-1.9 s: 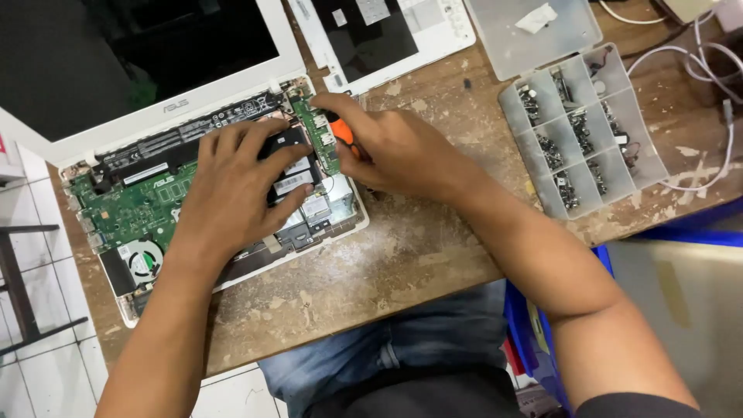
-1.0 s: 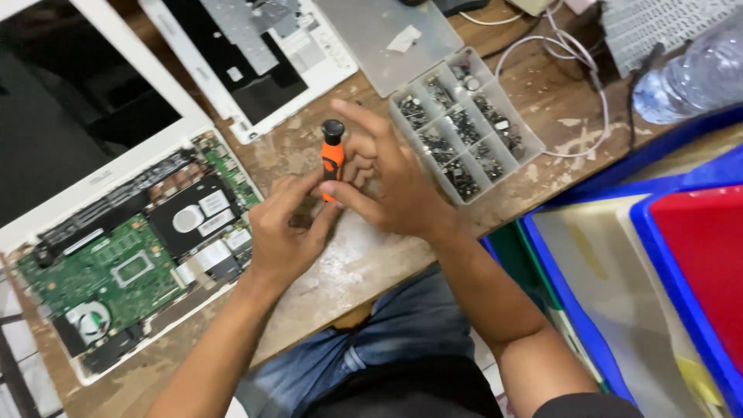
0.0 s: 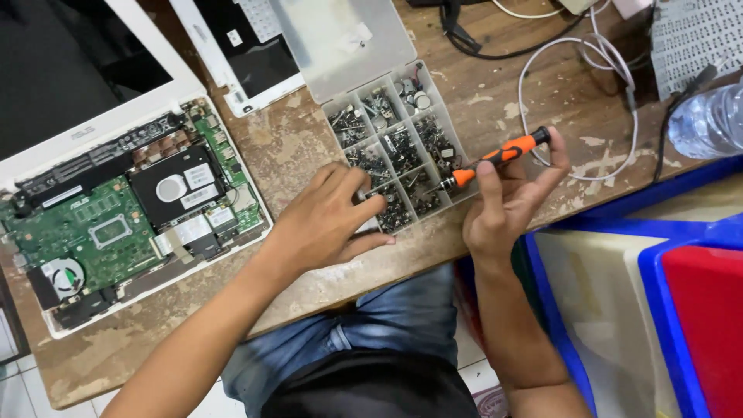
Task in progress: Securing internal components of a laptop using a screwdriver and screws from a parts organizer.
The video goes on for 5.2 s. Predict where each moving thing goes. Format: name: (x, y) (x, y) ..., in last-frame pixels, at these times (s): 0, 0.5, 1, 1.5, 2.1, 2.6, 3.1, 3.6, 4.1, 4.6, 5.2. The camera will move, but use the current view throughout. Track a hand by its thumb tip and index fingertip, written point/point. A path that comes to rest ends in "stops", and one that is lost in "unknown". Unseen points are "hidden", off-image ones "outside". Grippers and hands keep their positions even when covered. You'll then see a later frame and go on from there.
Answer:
orange and black screwdriver: (493, 159) (390, 145) (376, 137) (335, 100) (318, 82) (316, 129) (321, 144) (317, 146) (311, 132) (316, 99) (320, 94)
clear plastic screw organizer box: (392, 145) (325, 150) (321, 174) (306, 144) (303, 142) stops
left hand: (391, 241)/(371, 209) (321, 239)/(295, 212) (329, 263)/(295, 239) (313, 228)/(274, 206) (281, 182)/(290, 173) (280, 183)/(295, 169) (281, 182)/(293, 171) (282, 181)/(294, 171) (290, 182)/(293, 165) (319, 193)/(310, 179) (317, 194)/(308, 184)
right hand: (489, 161)/(559, 136) (380, 153)/(430, 98) (369, 148)/(407, 95) (330, 114)/(348, 55) (315, 100)/(314, 30) (319, 149)/(310, 91) (328, 165)/(313, 115) (319, 167)/(312, 122) (316, 153)/(305, 98) (305, 104)/(326, 49) (313, 96)/(334, 42)

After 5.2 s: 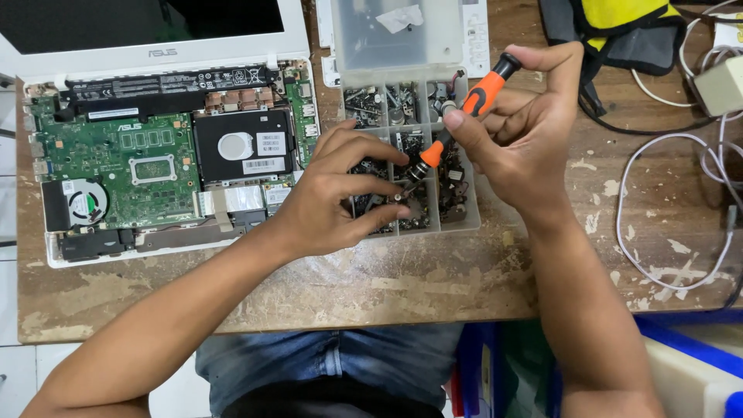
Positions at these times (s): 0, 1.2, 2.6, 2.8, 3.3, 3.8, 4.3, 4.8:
orange and black screwdriver: (462, 116) (467, 112) (461, 116) (474, 110) (473, 123) (461, 123) (272, 104) (270, 144)
left hand: (410, 219)/(402, 203) (406, 209)/(397, 197) (388, 171)/(387, 168) (380, 169)/(378, 166) (383, 174)/(379, 169) (380, 173)/(372, 159) (258, 166)/(260, 151) (245, 175)/(243, 163)
right hand: (451, 114)/(509, 67) (468, 104)/(523, 66) (443, 130)/(516, 85) (465, 111)/(542, 88) (460, 129)/(543, 95) (450, 133)/(538, 105) (276, 128)/(281, 56) (272, 162)/(281, 112)

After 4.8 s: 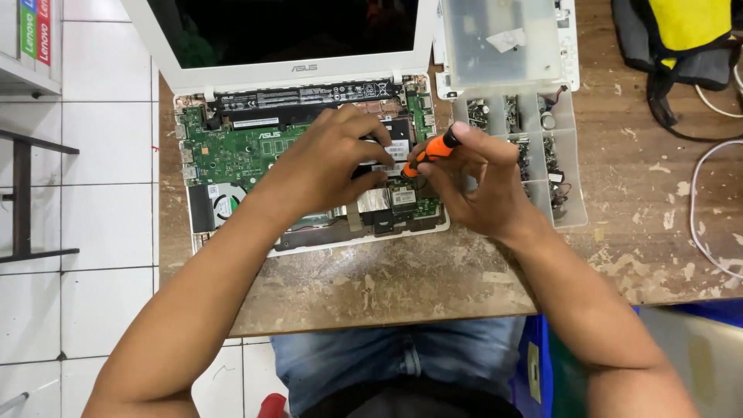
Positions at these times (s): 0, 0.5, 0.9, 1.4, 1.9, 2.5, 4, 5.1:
orange and black screwdriver: (432, 151) (419, 169) (414, 171) (423, 158) (413, 152) (419, 155) (486, 150) (626, 95)
left hand: (381, 180)/(382, 169) (376, 178)/(384, 170) (378, 180)/(381, 173) (366, 137)/(405, 117) (380, 157)/(421, 131) (380, 154)/(421, 131) (402, 162)/(422, 163) (432, 171)/(436, 161)
right hand: (423, 167)/(459, 123) (408, 177)/(430, 145) (399, 182)/(421, 158) (400, 173)/(436, 140) (399, 175)/(426, 139) (399, 170)/(427, 139) (455, 162)/(511, 127) (595, 101)/(683, 80)

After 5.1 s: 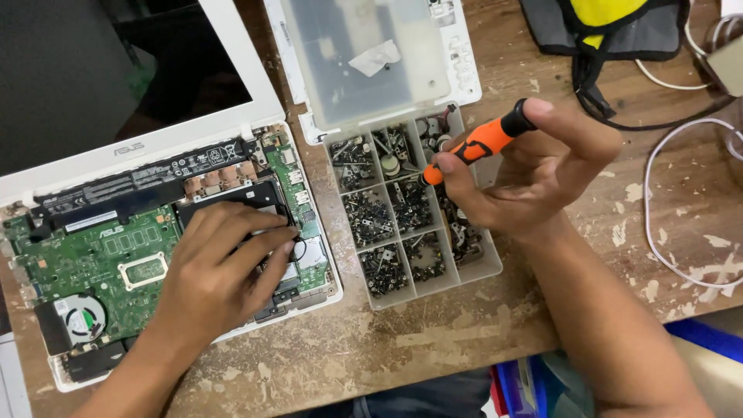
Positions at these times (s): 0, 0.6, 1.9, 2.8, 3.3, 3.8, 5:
orange and black screwdriver: (476, 144) (477, 143) (433, 151) (436, 132) (440, 126) (436, 138) (389, 170)
left hand: (293, 247)/(292, 238) (346, 235)/(367, 198) (339, 245)/(371, 203) (393, 238)/(384, 216) (392, 235)/(383, 215) (394, 243)/(380, 219) (348, 258)/(318, 209)
right hand: (449, 149)/(535, 124) (455, 142)/(530, 116) (408, 165)/(446, 119) (431, 124)/(476, 72) (434, 122)/(478, 69) (421, 137)/(476, 80) (371, 174)/(457, 133)

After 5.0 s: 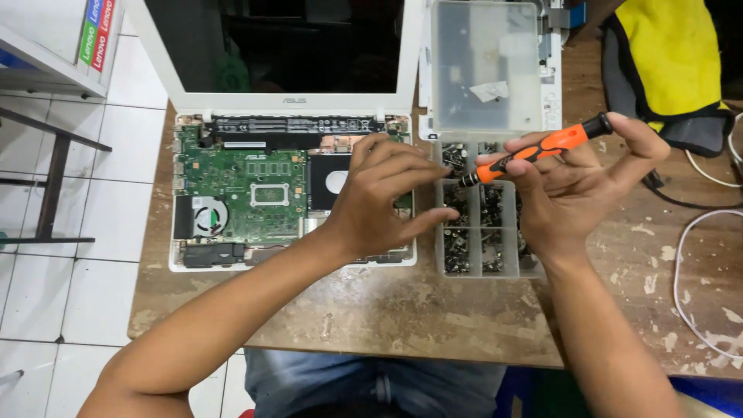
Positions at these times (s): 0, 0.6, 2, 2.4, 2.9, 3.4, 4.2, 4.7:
orange and black screwdriver: (534, 151) (325, 107) (308, 133) (318, 114) (321, 113) (308, 119) (297, 123) (327, 122)
left hand: (458, 220)/(449, 176) (315, 175)/(313, 149) (314, 174)/(311, 145) (314, 175)/(311, 145) (314, 175)/(311, 144) (314, 176)/(311, 144) (312, 174)/(312, 147) (314, 174)/(308, 132)
right hand: (514, 154)/(601, 131) (324, 130)/(332, 78) (307, 158)/(292, 108) (317, 137)/(310, 88) (322, 136)/(314, 83) (329, 135)/(301, 89) (309, 145)/(284, 97) (320, 150)/(310, 91)

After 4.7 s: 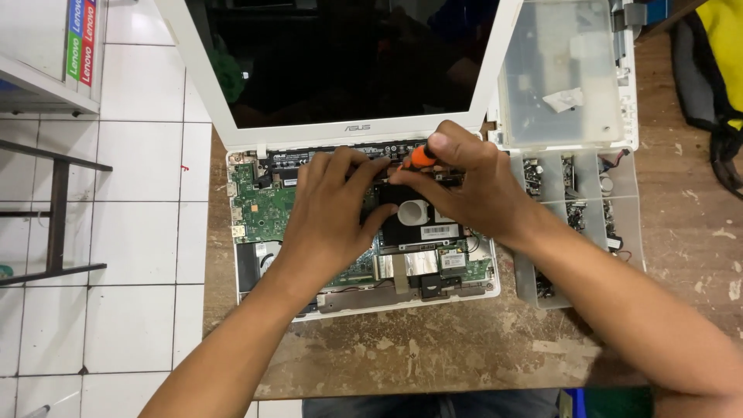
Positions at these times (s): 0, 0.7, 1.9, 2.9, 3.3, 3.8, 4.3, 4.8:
orange and black screwdriver: (420, 157) (420, 161) (408, 161) (696, 165) (718, 174) (650, 199) (617, 210) (685, 183)
left hand: (396, 208)/(386, 163) (394, 207)/(385, 159) (386, 212)/(384, 173) (535, 223)/(563, 216) (529, 228)/(549, 216) (524, 226)/(544, 210) (526, 226)/(542, 211) (576, 241)/(569, 214)
right hand: (400, 182)/(415, 130) (401, 184)/(405, 150) (398, 183)/(416, 144) (657, 175)/outside (672, 185)/outside (607, 213)/(720, 188) (581, 231)/(666, 203) (642, 192)/outside

